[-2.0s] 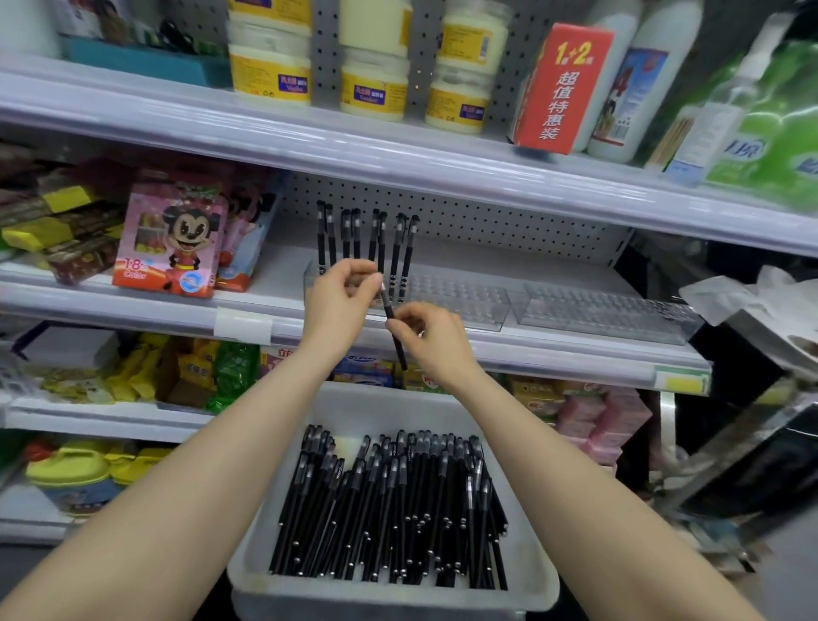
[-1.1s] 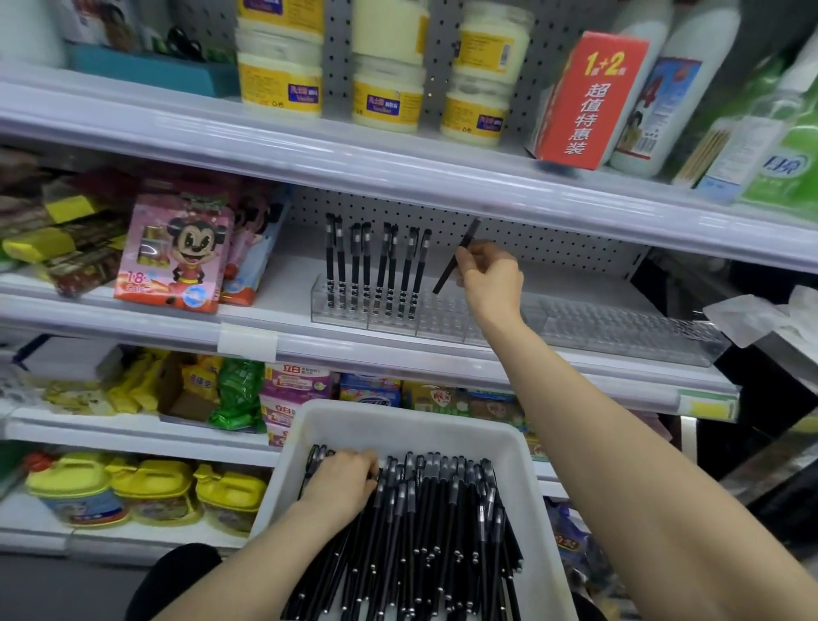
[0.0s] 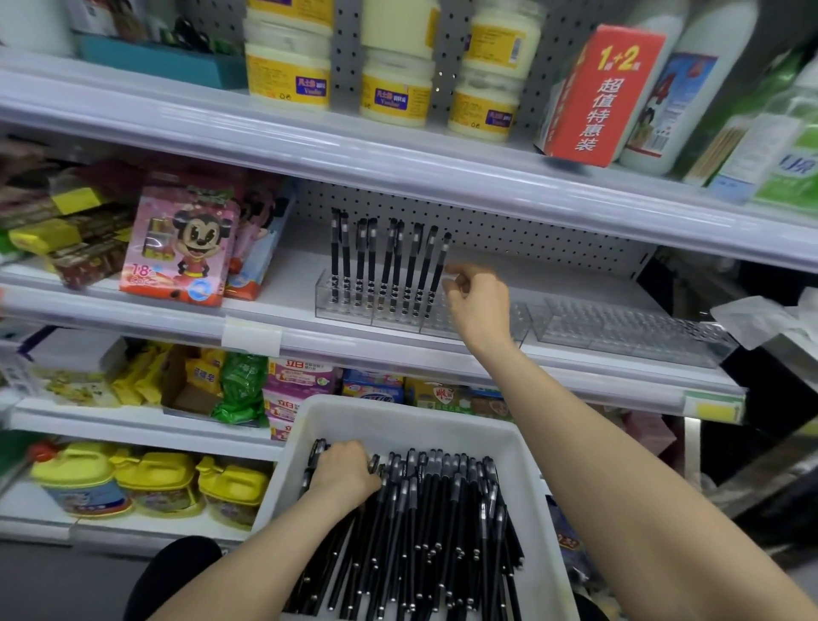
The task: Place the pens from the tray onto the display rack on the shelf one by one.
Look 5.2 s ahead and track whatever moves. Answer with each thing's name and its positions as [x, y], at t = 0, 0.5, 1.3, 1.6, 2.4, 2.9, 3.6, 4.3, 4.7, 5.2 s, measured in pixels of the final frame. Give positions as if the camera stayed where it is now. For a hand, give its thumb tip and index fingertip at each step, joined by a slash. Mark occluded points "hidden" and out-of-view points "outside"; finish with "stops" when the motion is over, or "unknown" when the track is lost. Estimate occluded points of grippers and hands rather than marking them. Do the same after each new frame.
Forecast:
black gel pen: hidden [375, 434] [484, 266] [471, 253] [448, 273] stops
black gel pen: hidden hidden hidden hidden hidden hidden [385, 540] [462, 298] [497, 265] [482, 266]
left hand: [373, 475]/[368, 469] [377, 405]/[371, 400] [359, 310]/[314, 259] [352, 312]/[325, 269] stops
right hand: [451, 281]/[446, 270] [430, 341]/[421, 338] [482, 269]/[484, 270] [471, 252]/[474, 252] [444, 285]/[448, 283] [406, 364]/[411, 370] [398, 470]/[412, 471] [500, 275]/[507, 267] [536, 246]/[538, 241] [506, 238]/[506, 235]

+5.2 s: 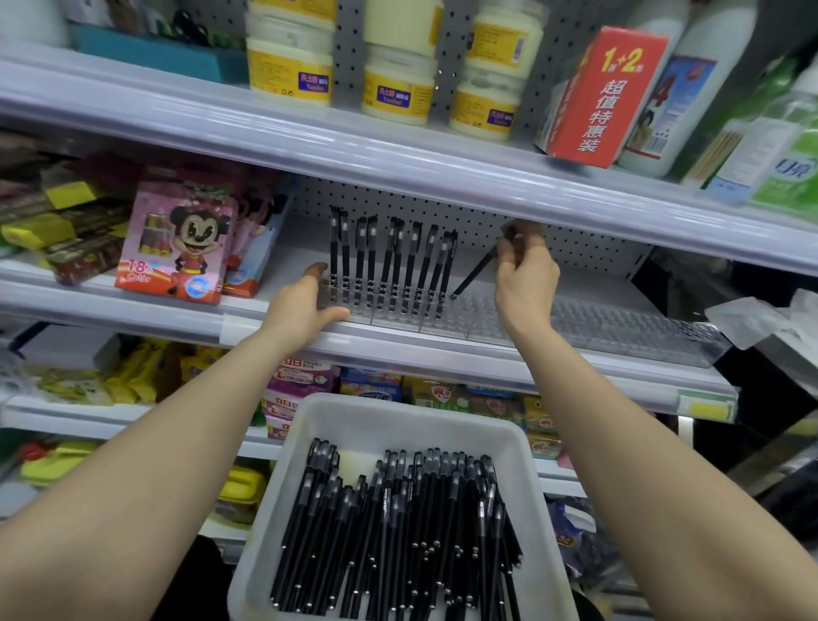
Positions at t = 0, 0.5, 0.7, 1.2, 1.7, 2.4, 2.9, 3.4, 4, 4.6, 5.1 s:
black gel pen: [482, 265] [460, 276] stops
black gel pen: hidden hidden hidden hidden hidden [396, 449] [436, 398] [515, 268] [476, 271] [473, 277] [471, 275]
black gel pen: hidden hidden hidden hidden hidden [378, 559] [378, 560] [380, 488] [381, 450] [401, 404] [421, 341]
left hand: [350, 312]/[323, 266] [350, 312]/[322, 265] [350, 310]/[318, 262] [389, 404]/[391, 391] [391, 478]/[370, 480] [395, 400]/[391, 396] [418, 544]/[401, 520] [401, 459]/[396, 457] [394, 426]/[394, 421] [411, 380]/[414, 375] [418, 316]/[422, 306]
right hand: [507, 237]/[506, 234] [469, 255]/[470, 251] [469, 260]/[469, 257] [440, 335]/[434, 332] [418, 455]/[409, 450] [399, 433]/[394, 434] [429, 384]/[434, 387] [524, 259]/[525, 261] [482, 262]/[483, 258] [477, 269]/[480, 271] [474, 287]/[469, 286]

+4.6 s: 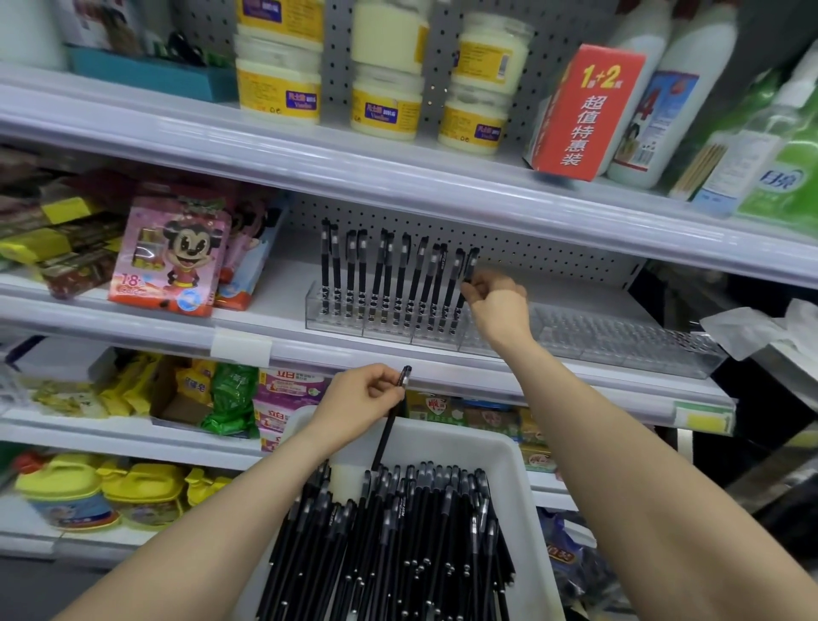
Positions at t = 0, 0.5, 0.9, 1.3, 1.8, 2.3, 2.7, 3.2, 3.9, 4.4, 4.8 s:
black gel pen: [391, 417] [410, 354] [453, 327] [501, 283] [490, 271] [478, 292] stops
black gel pen: hidden hidden hidden hidden hidden [391, 512] [413, 423] [439, 353] [522, 285] [497, 282] [486, 291]
left hand: [401, 393]/[405, 387] [407, 329]/[412, 318] [439, 317]/[437, 304] [415, 485]/[404, 481] [401, 497]/[401, 492] [396, 456]/[401, 449] [411, 373]/[417, 361] [428, 311]/[426, 291] [386, 482]/[377, 469] [379, 482]/[383, 474] [388, 473]/[395, 462]
right hand: [468, 281]/[471, 283] [464, 299]/[459, 298] [453, 338]/[453, 341] [494, 295]/[497, 297] [484, 284]/[485, 285] [475, 289]/[478, 289] [484, 297]/[493, 288] [436, 350]/[437, 348] [529, 281]/[528, 281] [498, 285]/[498, 284] [488, 298]/[489, 301]

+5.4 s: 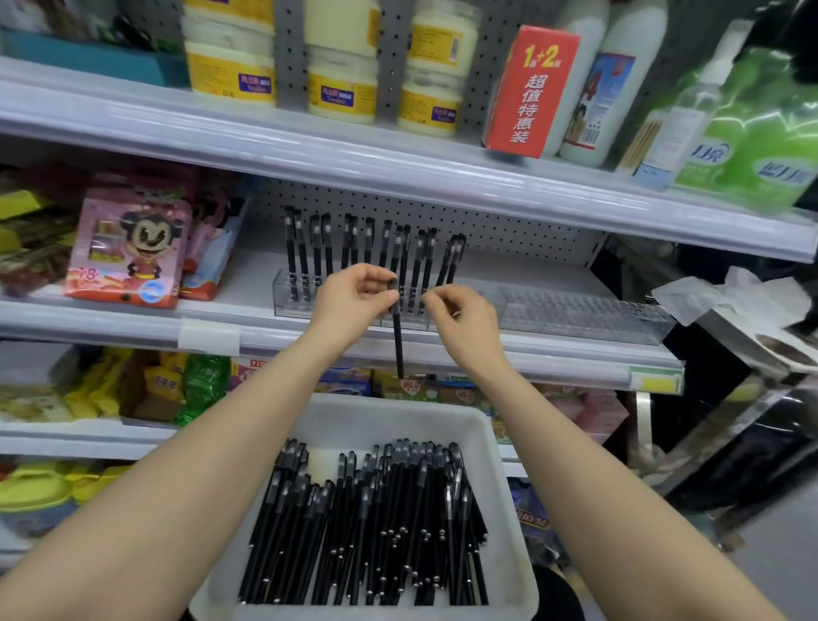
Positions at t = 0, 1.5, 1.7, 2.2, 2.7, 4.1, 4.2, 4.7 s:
black gel pen: [397, 330] [473, 262] [469, 270] stops
black gel pen: hidden hidden hidden hidden [363, 429] [509, 257] [503, 255] [479, 268]
left hand: [396, 294]/[394, 277] [374, 462]/[366, 455] [372, 462]/[364, 457] [375, 462]/[366, 456] [372, 379]/[375, 371] [355, 466]/[340, 446] [355, 465]/[340, 444] [358, 465]/[340, 455]
right hand: [428, 293]/[423, 302] [477, 266]/[478, 263] [469, 272]/[471, 271] [468, 286]/[467, 284] [425, 326]/[418, 324] [509, 260]/[506, 261] [502, 259]/[500, 258] [478, 279]/[481, 279]

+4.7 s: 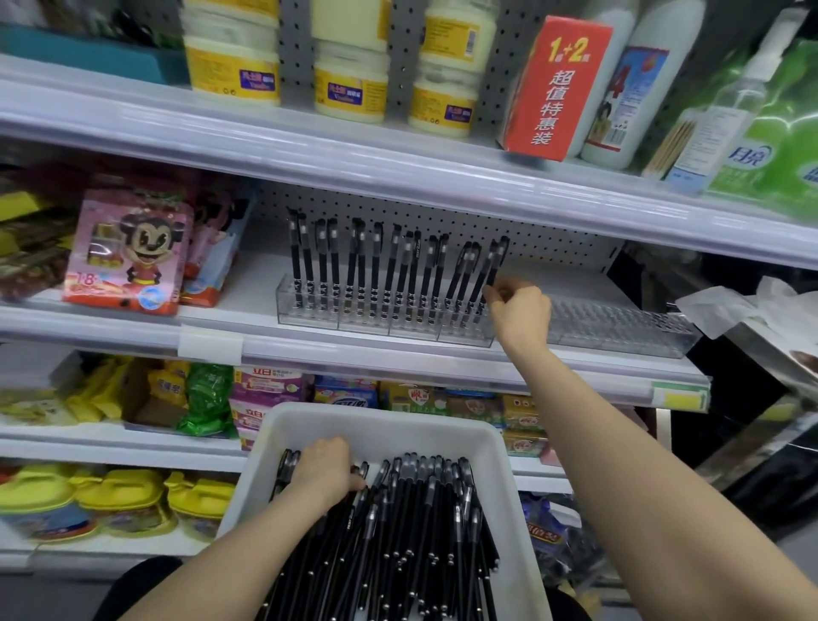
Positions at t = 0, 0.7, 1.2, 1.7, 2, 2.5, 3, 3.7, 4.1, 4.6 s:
black gel pen: hidden [388, 393] [383, 348] [356, 268] [321, 243] [296, 258] stops
black gel pen: hidden hidden hidden hidden hidden hidden hidden [348, 377] [367, 359] [346, 263]
left hand: [362, 479]/[344, 468] [401, 352]/[394, 342] [378, 302]/[371, 293] [336, 445]/[336, 438] [328, 495]/[321, 477] [329, 487]/[323, 482] [330, 488]/[330, 489] [328, 322]/[336, 314] [341, 371]/[342, 360] [348, 496]/[345, 487]
right hand: [490, 287]/[493, 286] [445, 330]/[446, 333] [385, 341]/[382, 344] [354, 265]/[356, 267] [319, 242]/[323, 240] [294, 255]/[300, 253] [292, 264]/[300, 266] [347, 348]/[355, 348] [358, 346]/[365, 353] [342, 254]/[346, 258]

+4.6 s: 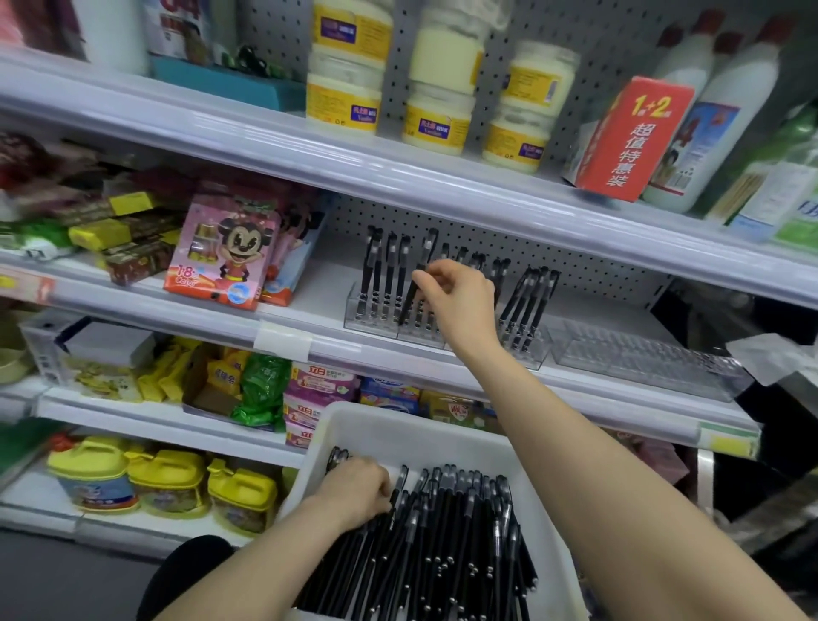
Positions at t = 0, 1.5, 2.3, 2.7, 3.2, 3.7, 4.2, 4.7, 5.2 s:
black gel pen: [418, 278] [379, 277] stops
black gel pen: hidden [402, 446] [414, 356] [430, 280] [399, 265] [391, 277] stops
black gel pen: hidden hidden hidden hidden hidden [357, 516] [382, 420] [412, 371] [444, 305]
left hand: [391, 498]/[388, 489] [404, 448]/[402, 445] [408, 363]/[408, 355] [367, 493]/[365, 486] [364, 495]/[360, 484] [384, 465]/[386, 468] [385, 361]/[393, 353] [398, 321]/[400, 307] [384, 498]/[377, 477]
right hand: [417, 269]/[418, 273] [387, 276]/[384, 282] [417, 336]/[420, 348] [437, 265]/[436, 273] [403, 254]/[404, 261] [399, 280]/[394, 283] [421, 334]/[415, 337] [409, 373]/[409, 376] [442, 302]/[443, 298]

